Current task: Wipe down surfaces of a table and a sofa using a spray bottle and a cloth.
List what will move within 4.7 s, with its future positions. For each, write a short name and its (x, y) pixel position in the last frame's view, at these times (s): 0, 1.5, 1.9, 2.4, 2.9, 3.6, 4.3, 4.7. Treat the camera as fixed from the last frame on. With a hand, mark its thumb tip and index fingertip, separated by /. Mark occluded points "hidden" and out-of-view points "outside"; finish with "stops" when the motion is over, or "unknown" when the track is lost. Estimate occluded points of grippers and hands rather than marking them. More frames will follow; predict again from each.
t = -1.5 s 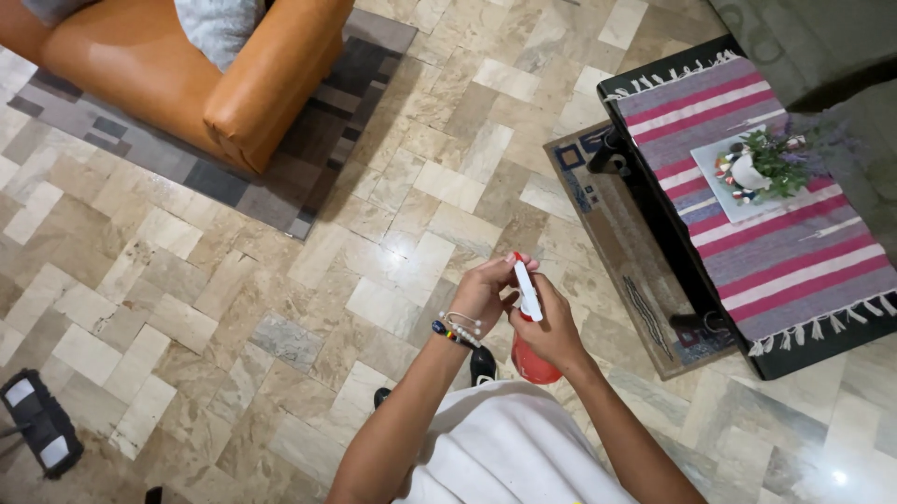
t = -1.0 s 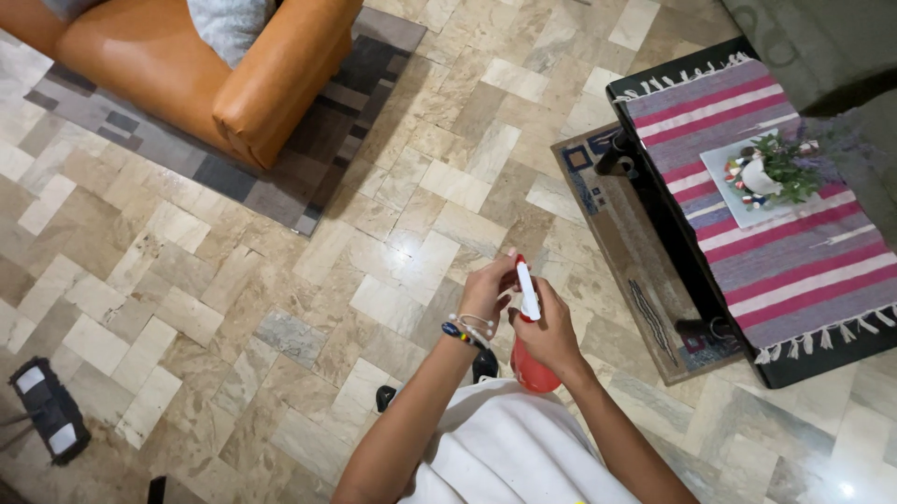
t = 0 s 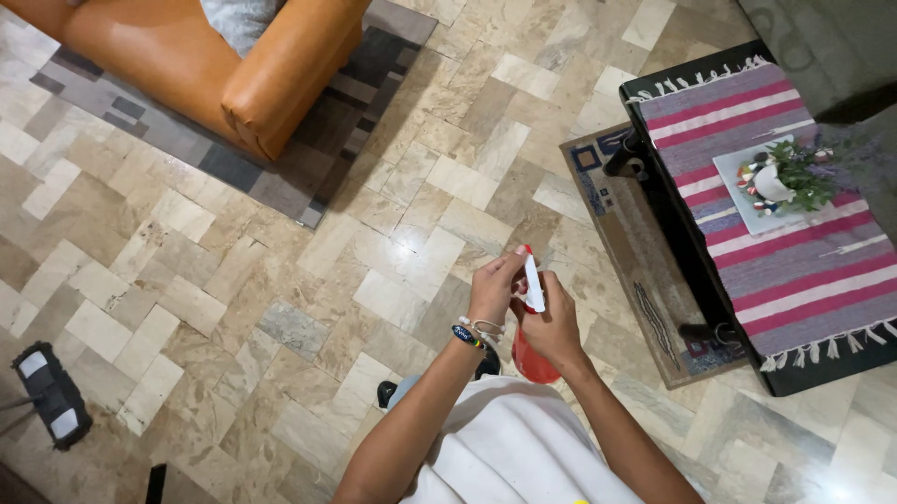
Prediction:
red spray bottle with white nozzle: (534, 323) (532, 324) (536, 323) (537, 318) (536, 317) (537, 317) (540, 305) (544, 298)
left hand: (524, 251)/(528, 264) (521, 246)/(530, 253) (531, 242)/(539, 247) (527, 241)/(533, 254) (531, 244)/(530, 251) (534, 243)/(527, 252) (507, 242)/(511, 255) (498, 250)/(499, 255)
right hand: (510, 302)/(522, 287) (504, 303)/(517, 282) (510, 301)/(521, 276) (512, 296)/(526, 281) (510, 292)/(525, 270) (512, 298)/(526, 273) (511, 282)/(528, 269) (514, 277)/(530, 261)

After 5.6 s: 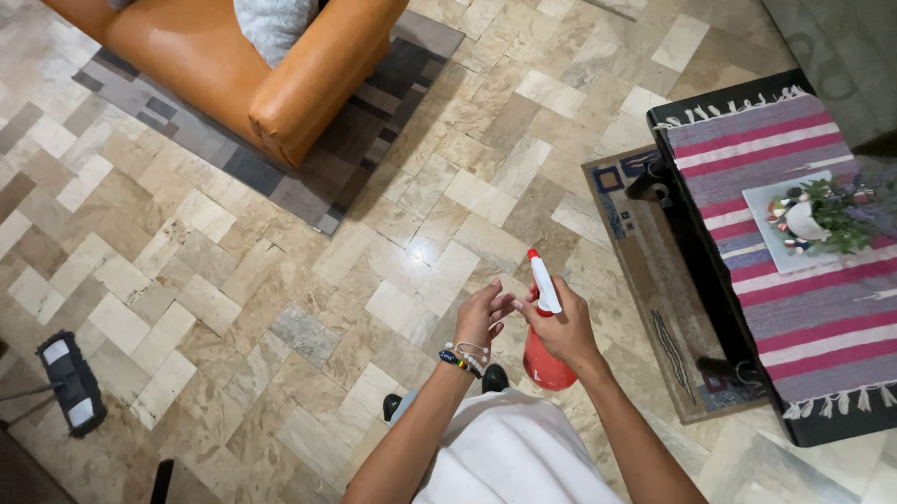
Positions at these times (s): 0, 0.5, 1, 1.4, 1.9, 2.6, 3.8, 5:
red spray bottle with white nozzle: (547, 326) (563, 290) (583, 226) (577, 217) (582, 207) (579, 259) (521, 371) (347, 433)
left hand: (498, 281)/(500, 287) (496, 280)/(497, 286) (493, 278)/(493, 284) (493, 278)/(493, 284) (490, 282)/(490, 287) (488, 303)/(483, 302) (414, 410)/(411, 411) (314, 487)/(325, 487)
right hand: (518, 306)/(531, 292) (522, 268)/(536, 244) (535, 200)/(553, 186) (527, 192)/(550, 178) (520, 182)/(547, 156) (525, 246)/(542, 213) (490, 390)/(490, 375) (335, 467)/(320, 450)

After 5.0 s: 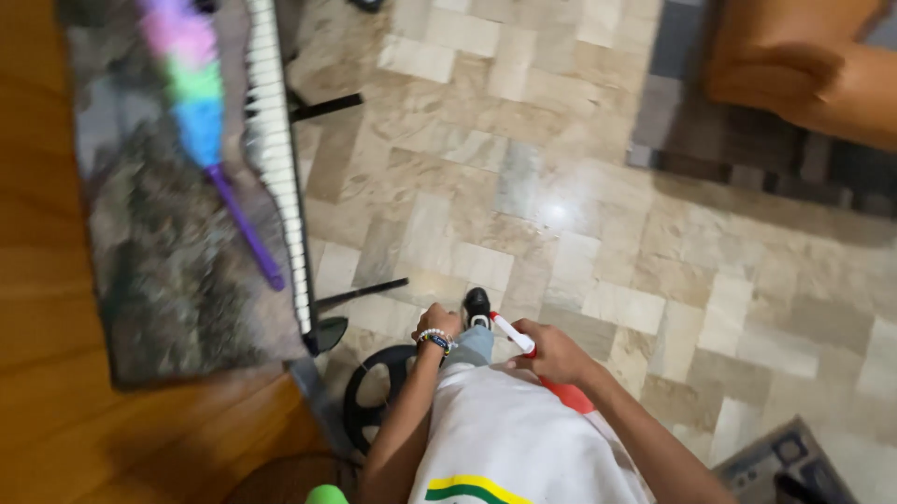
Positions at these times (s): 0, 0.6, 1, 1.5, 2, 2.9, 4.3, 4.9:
red spray bottle with white nozzle: (545, 368) (549, 288) (595, 248) (608, 235) (588, 230) (582, 233) (614, 261) (630, 268)
left hand: (450, 313)/(444, 315) (437, 291)/(438, 295) (476, 265)/(472, 268) (532, 221)/(534, 219) (544, 228)/(552, 224) (547, 218)/(553, 224) (618, 246)/(573, 188) (628, 247)/(588, 197)
right hand: (511, 367)/(513, 338) (516, 300)/(514, 273) (554, 246)/(560, 226) (574, 228)/(581, 216) (560, 237)/(567, 221) (567, 231)/(572, 219) (603, 252)/(603, 227) (613, 248)/(612, 232)

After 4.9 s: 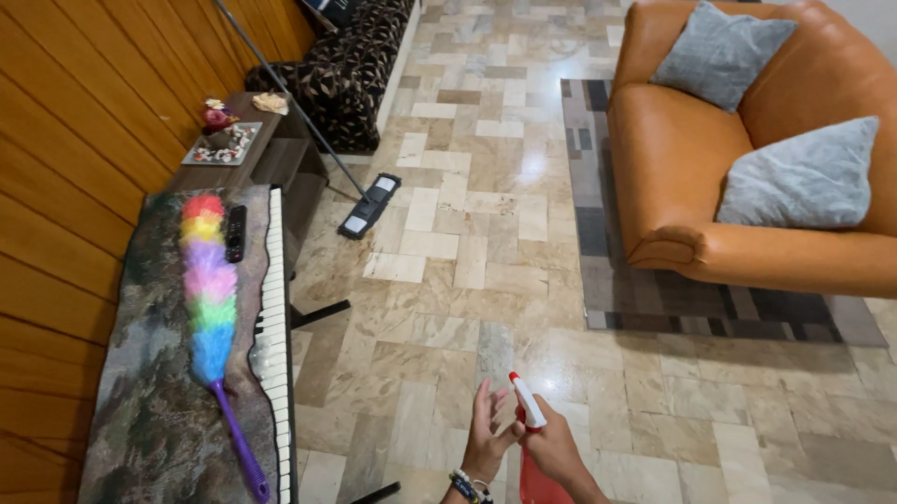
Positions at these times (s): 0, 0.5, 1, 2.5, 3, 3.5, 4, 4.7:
red spray bottle with white nozzle: (537, 444) (593, 448) (619, 438) (568, 464) (572, 492) outside outside outside
left hand: (521, 425)/(490, 380) (550, 422)/(513, 385) (570, 420)/(536, 385) (531, 417)/(499, 397) (533, 455)/(507, 421) (515, 478)/(498, 446) (511, 482)/(496, 452) (508, 486)/(496, 459)
right hand: (517, 426)/(514, 411) (564, 431)/(574, 409) (591, 414)/(604, 400) (558, 465)/(546, 442) (563, 470)/(561, 434) (626, 493)/(649, 467) (630, 494)/(645, 479) (611, 468)/(632, 447)

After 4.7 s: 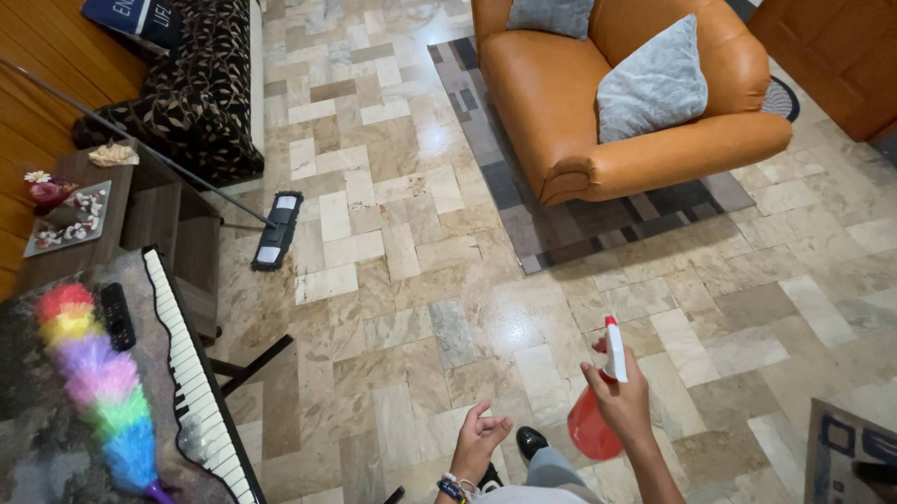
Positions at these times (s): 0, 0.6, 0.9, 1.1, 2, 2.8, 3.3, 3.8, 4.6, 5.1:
red spray bottle with white nozzle: (604, 395) (501, 413) (458, 391) (417, 359) (301, 199) (242, 140) (175, 118) (278, 141) (321, 121) (380, 113)
yellow and white striped cloth: (114, 154) (114, 154) (114, 154) (114, 154) (114, 154) (114, 154) (114, 154) (134, 190) (286, 34) (371, 36)
left hand: (507, 422)/(489, 405) (479, 423)/(458, 389) (432, 408)/(417, 387) (394, 380)/(380, 364) (262, 231)/(252, 227) (191, 170)/(184, 169) (178, 186)/(156, 180) (161, 217)/(151, 215) (317, 94)/(331, 85) (385, 94)/(390, 93)
right hand: (587, 368)/(598, 345) (482, 405)/(477, 365) (442, 386)/(433, 346) (401, 358)/(391, 323) (288, 203)/(273, 183) (234, 144)/(224, 125) (171, 127)/(152, 112) (275, 148)/(267, 139) (316, 123)/(324, 107) (374, 120)/(384, 105)

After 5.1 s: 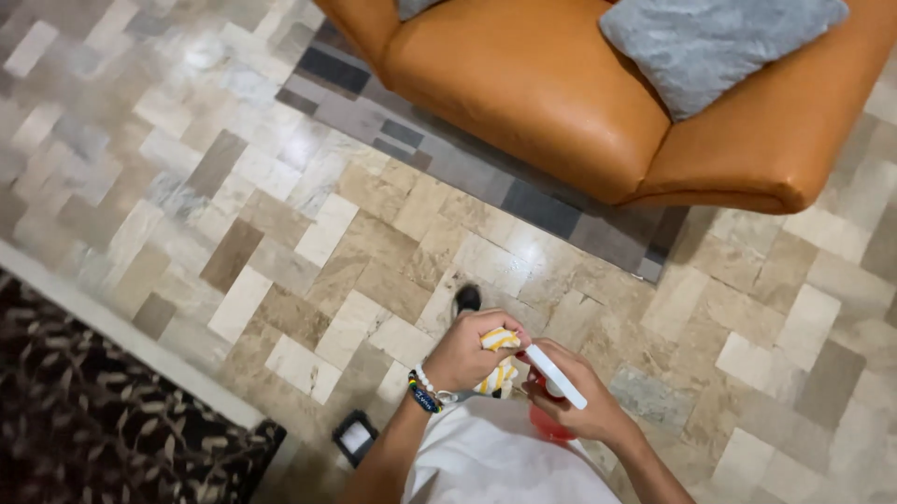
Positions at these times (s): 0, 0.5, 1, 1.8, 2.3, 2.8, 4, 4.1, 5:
red spray bottle with white nozzle: (555, 395) (543, 249) (546, 150) (595, 84) (598, 114) (609, 170) (565, 150) (565, 148) (651, 233)
yellow and white striped cloth: (498, 360) (487, 60) outside outside outside (498, 24) (494, 42) (494, 47) (515, 37)
left hand: (516, 350)/(522, 341) (530, 193)/(530, 200) (523, 101)/(535, 100) (566, 44)/(566, 36) (557, 69)/(557, 51) (500, 129)/(493, 123) (503, 137)/(495, 133) (504, 140)/(495, 136) (517, 134)/(511, 131)
right hand: (531, 394)/(517, 356) (527, 256)/(521, 216) (535, 169)/(524, 132) (574, 102)/(558, 69) (578, 120)/(569, 88) (586, 159)/(592, 147) (540, 144)/(542, 134) (540, 142)/(541, 127) (628, 211)/(648, 203)

